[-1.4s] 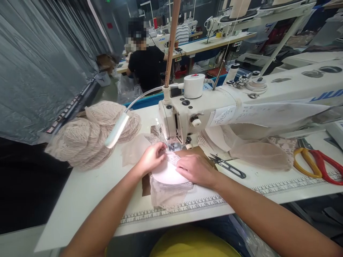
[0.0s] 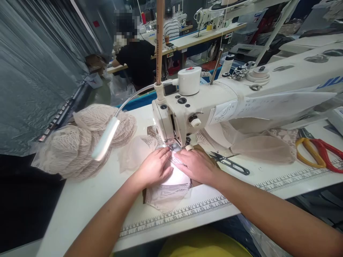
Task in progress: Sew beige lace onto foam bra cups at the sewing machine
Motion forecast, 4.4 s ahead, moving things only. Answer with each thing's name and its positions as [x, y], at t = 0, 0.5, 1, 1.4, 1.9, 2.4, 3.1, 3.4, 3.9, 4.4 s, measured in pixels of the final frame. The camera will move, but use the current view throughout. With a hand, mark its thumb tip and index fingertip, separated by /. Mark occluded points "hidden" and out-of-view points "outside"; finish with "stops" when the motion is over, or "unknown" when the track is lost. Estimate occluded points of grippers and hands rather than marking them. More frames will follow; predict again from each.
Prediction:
foam bra cup with beige lace: [170, 182] [166, 177] [166, 178] [162, 172] [163, 174] [162, 173] [162, 171] [162, 171] [161, 166] [159, 162]
left hand: [172, 167]/[173, 152] [168, 164]/[174, 160] [171, 165]/[173, 161] [165, 160]/[169, 157] [167, 165]/[176, 159] [167, 163]/[175, 156] [167, 164]/[176, 157] [167, 162]/[175, 155] [165, 161]/[174, 153] [167, 162]/[172, 152]

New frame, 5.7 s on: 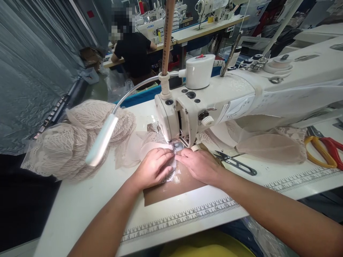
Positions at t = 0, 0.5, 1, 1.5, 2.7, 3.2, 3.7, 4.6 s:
left hand: [172, 168]/[176, 157] [172, 170]/[177, 157] [169, 169]/[174, 161] [170, 167]/[169, 169] [171, 168]/[169, 172] [170, 169]/[166, 176] [170, 172]/[173, 171] [171, 175]/[178, 171]
right hand: [185, 160]/[175, 158] [187, 158]/[176, 154] [188, 164]/[177, 163] [187, 167]/[176, 168] [186, 170]/[177, 169] [180, 167]/[179, 169] [180, 168]/[178, 169] [183, 173]/[178, 174]

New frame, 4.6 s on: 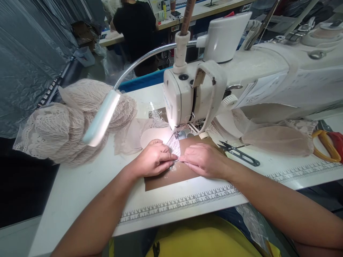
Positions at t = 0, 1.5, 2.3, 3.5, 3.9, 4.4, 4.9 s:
foam bra cup with beige lace: [160, 141] [160, 140] [160, 139] [156, 134] [153, 133] [152, 132] [163, 145]
left hand: [174, 163]/[180, 159] [174, 164]/[181, 159] [175, 154]/[182, 148] [171, 151]/[180, 144] [168, 146]/[177, 139] [171, 146]/[172, 136] [178, 158]/[178, 148]
right hand: [186, 161]/[180, 162] [188, 157]/[183, 156] [187, 160]/[185, 161] [190, 150]/[182, 149] [189, 147]/[179, 143] [188, 147]/[179, 143] [190, 144]/[182, 142]

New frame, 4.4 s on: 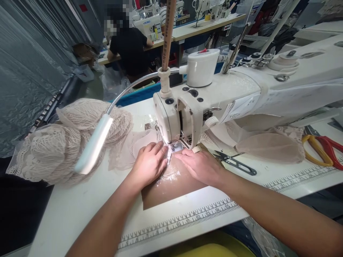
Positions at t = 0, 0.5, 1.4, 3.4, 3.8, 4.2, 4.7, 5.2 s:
foam bra cup with beige lace: [148, 146] [160, 159] [155, 157] [159, 158] [155, 156] [151, 153] [150, 151] [148, 147]
left hand: [167, 160]/[168, 149] [174, 172]/[174, 161] [161, 178]/[175, 170] [171, 176]/[173, 170] [175, 174]/[175, 159] [170, 166]/[175, 158] [164, 162]/[172, 153] [162, 158]/[168, 149]
right hand: [184, 159]/[175, 156] [186, 156]/[178, 154] [183, 160]/[175, 157] [182, 172]/[183, 173] [184, 172]/[180, 170] [187, 170]/[181, 168] [183, 165]/[179, 165] [181, 165]/[175, 161]

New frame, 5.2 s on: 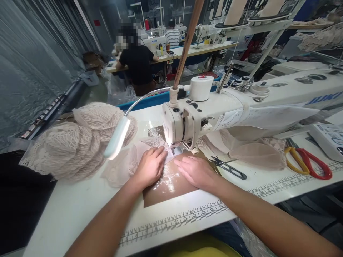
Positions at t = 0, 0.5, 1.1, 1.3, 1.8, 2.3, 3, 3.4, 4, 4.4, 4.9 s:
foam bra cup with beige lace: [151, 149] [143, 153] [161, 188] [163, 191] [171, 212] [166, 210] [171, 207] [170, 210] [170, 212] [170, 214] [163, 206]
black thread snips: [229, 168] [229, 168] [217, 164] [216, 165] [183, 172] [183, 174] [177, 171] [174, 174] [176, 173] [171, 174] [174, 172]
left hand: [164, 160]/[169, 152] [157, 160]/[162, 160] [153, 169]/[153, 158] [157, 173]/[152, 174] [170, 184]/[169, 183] [148, 180]/[145, 181] [157, 191]/[150, 197] [169, 187]/[170, 171] [169, 178]/[168, 184] [170, 180]/[166, 189] [147, 168]/[146, 162]
right hand: [181, 167]/[175, 163] [191, 169]/[185, 166] [231, 168]/[216, 160] [220, 168]/[209, 158] [172, 180]/[167, 168] [177, 179]/[181, 183] [169, 175]/[172, 180] [168, 179]/[170, 184] [172, 178]/[167, 176] [171, 176]/[169, 179] [173, 179]/[166, 165]

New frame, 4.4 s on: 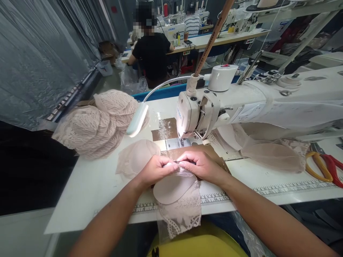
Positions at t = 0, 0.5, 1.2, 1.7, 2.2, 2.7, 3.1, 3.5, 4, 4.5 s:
foam bra cup with beige lace: [177, 194] [170, 188] [175, 192] [172, 186] [175, 189] [175, 191] [176, 188] [186, 179] [197, 185] [197, 185]
foam bra cup with beige lace: [137, 158] [137, 158] [137, 158] [137, 158] [137, 158] [137, 158] [137, 158] [148, 174] [151, 181] [150, 181]
black thread snips: [180, 162] [183, 162] [189, 160] [187, 157] [183, 162] [182, 162] [192, 157] [190, 185] [192, 166] [178, 167]
left hand: [179, 167]/[174, 174] [157, 153]/[156, 148] [179, 168]/[177, 169] [175, 161]/[169, 168] [178, 165]/[177, 170] [178, 164]/[175, 170] [164, 151]/[167, 148] [156, 153]/[152, 157] [159, 151]/[153, 157] [172, 172]/[175, 153]
right hand: [180, 163]/[177, 165] [181, 167]/[175, 154] [181, 162]/[175, 156] [186, 160]/[180, 155] [178, 164]/[176, 163] [179, 163]/[176, 164] [183, 161]/[180, 153] [199, 182]/[199, 186] [182, 168]/[178, 157] [173, 168]/[178, 174]

